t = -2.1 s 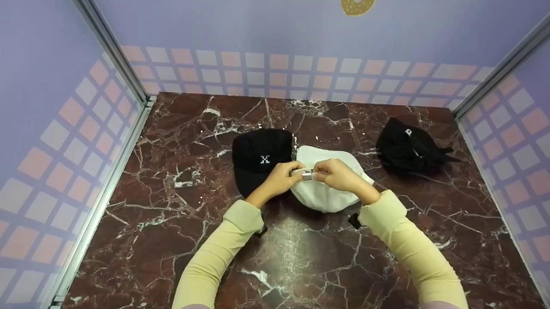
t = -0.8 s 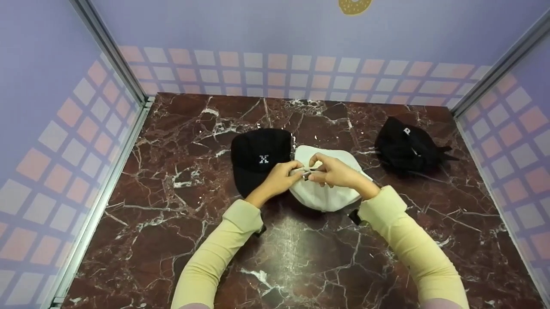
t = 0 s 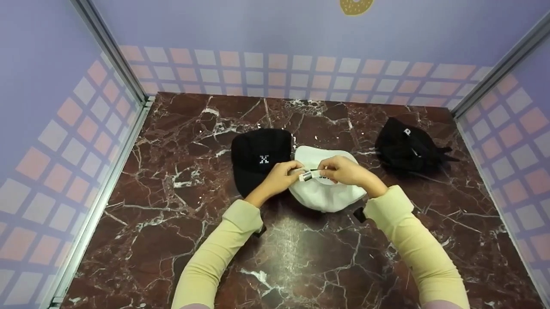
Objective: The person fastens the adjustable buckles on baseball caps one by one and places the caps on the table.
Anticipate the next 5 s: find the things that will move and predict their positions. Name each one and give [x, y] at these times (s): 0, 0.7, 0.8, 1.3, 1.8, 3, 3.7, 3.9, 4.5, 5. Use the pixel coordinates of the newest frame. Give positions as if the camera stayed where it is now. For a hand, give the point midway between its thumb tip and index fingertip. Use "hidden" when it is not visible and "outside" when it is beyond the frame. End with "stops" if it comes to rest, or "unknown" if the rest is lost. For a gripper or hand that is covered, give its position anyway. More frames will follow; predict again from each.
left hand: [302, 169] [301, 168] [301, 168] [304, 168] [306, 169] [304, 164] [311, 178] stops
right hand: [318, 172] [324, 171] [326, 172] [321, 172] [314, 173] [325, 174] [323, 173] [323, 173] [325, 176] [334, 187]

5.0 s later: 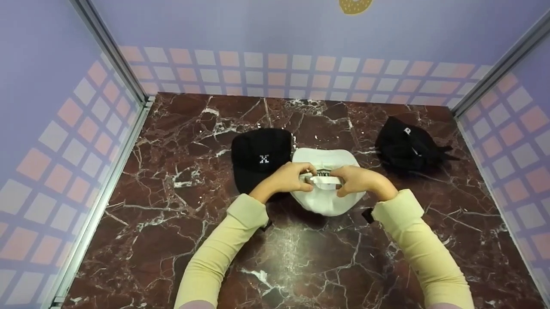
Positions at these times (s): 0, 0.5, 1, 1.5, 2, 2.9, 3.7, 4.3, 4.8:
white COLORADO baseball cap: [326, 184] [327, 184] [326, 185] [326, 186] [324, 186] [323, 187] [323, 185] [330, 169] [327, 168]
left hand: [310, 179] [305, 182] [299, 185] [300, 182] [292, 173] [286, 178] [290, 171] [294, 160] [294, 153]
right hand: [334, 187] [327, 187] [327, 187] [329, 178] [352, 169] [351, 175] [350, 170] [360, 159] unknown

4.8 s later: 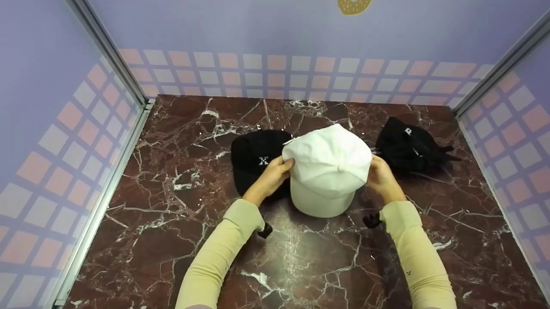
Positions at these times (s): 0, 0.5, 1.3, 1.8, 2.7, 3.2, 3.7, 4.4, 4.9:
white COLORADO baseball cap: [327, 170] [324, 181] [323, 188] [322, 188] [323, 188] [324, 188] [324, 191] [323, 197] [319, 200]
left hand: [293, 155] [291, 162] [285, 165] [286, 167] [282, 167] stops

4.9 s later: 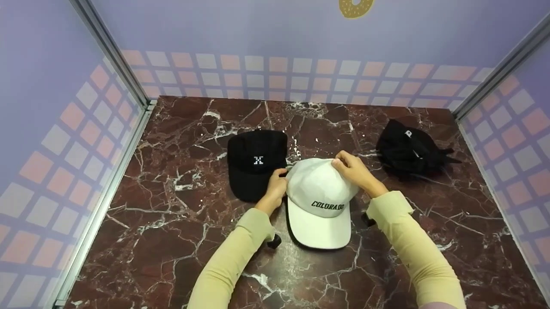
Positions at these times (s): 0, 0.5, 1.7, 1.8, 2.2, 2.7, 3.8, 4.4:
white COLORADO baseball cap: [320, 202] [318, 206] [322, 207] [322, 206] [319, 208] [316, 210] stops
left hand: [283, 171] [288, 178] [295, 179] [294, 179] [289, 178] [288, 173] [293, 171] [296, 171]

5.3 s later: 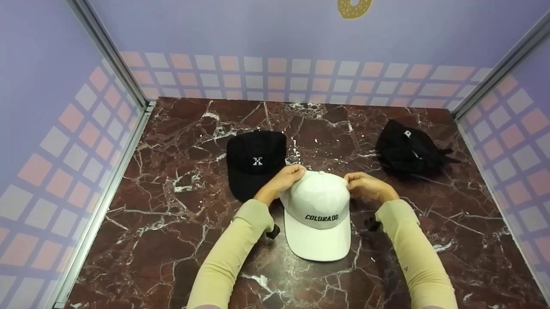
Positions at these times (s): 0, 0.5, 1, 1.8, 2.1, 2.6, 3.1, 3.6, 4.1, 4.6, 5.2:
white COLORADO baseball cap: [317, 214] [319, 205] [322, 202] [326, 202] [325, 200] [317, 189] [303, 180] [295, 176] stops
black baseball cap with X logo: [255, 165] [255, 165] [255, 165] [255, 165] [255, 165] [248, 161] [235, 155] [228, 153] stops
left hand: [303, 170] [303, 161] [288, 157] [301, 177] [304, 175] [296, 168] [283, 161] [275, 157] [273, 158] stops
right hand: [343, 184] [346, 173] [356, 166] [347, 179] [345, 177] [336, 171] [322, 169] [315, 166] [352, 147] [414, 137] [438, 160]

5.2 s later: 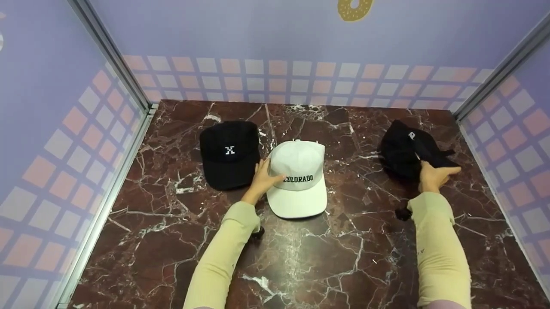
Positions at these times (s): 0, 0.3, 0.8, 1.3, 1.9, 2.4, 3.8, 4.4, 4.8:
white COLORADO baseball cap: [297, 178] [296, 178] [296, 178] [297, 178] [297, 178] [296, 176] [288, 170] stops
black baseball cap with P logo: [413, 152] [414, 151] [403, 154] [385, 158] [366, 165] [358, 174] [342, 173] [344, 173] [347, 174]
right hand: [440, 161] [434, 164] [426, 165] [410, 166] [393, 168] [384, 171] [364, 171] [370, 169] [375, 166]

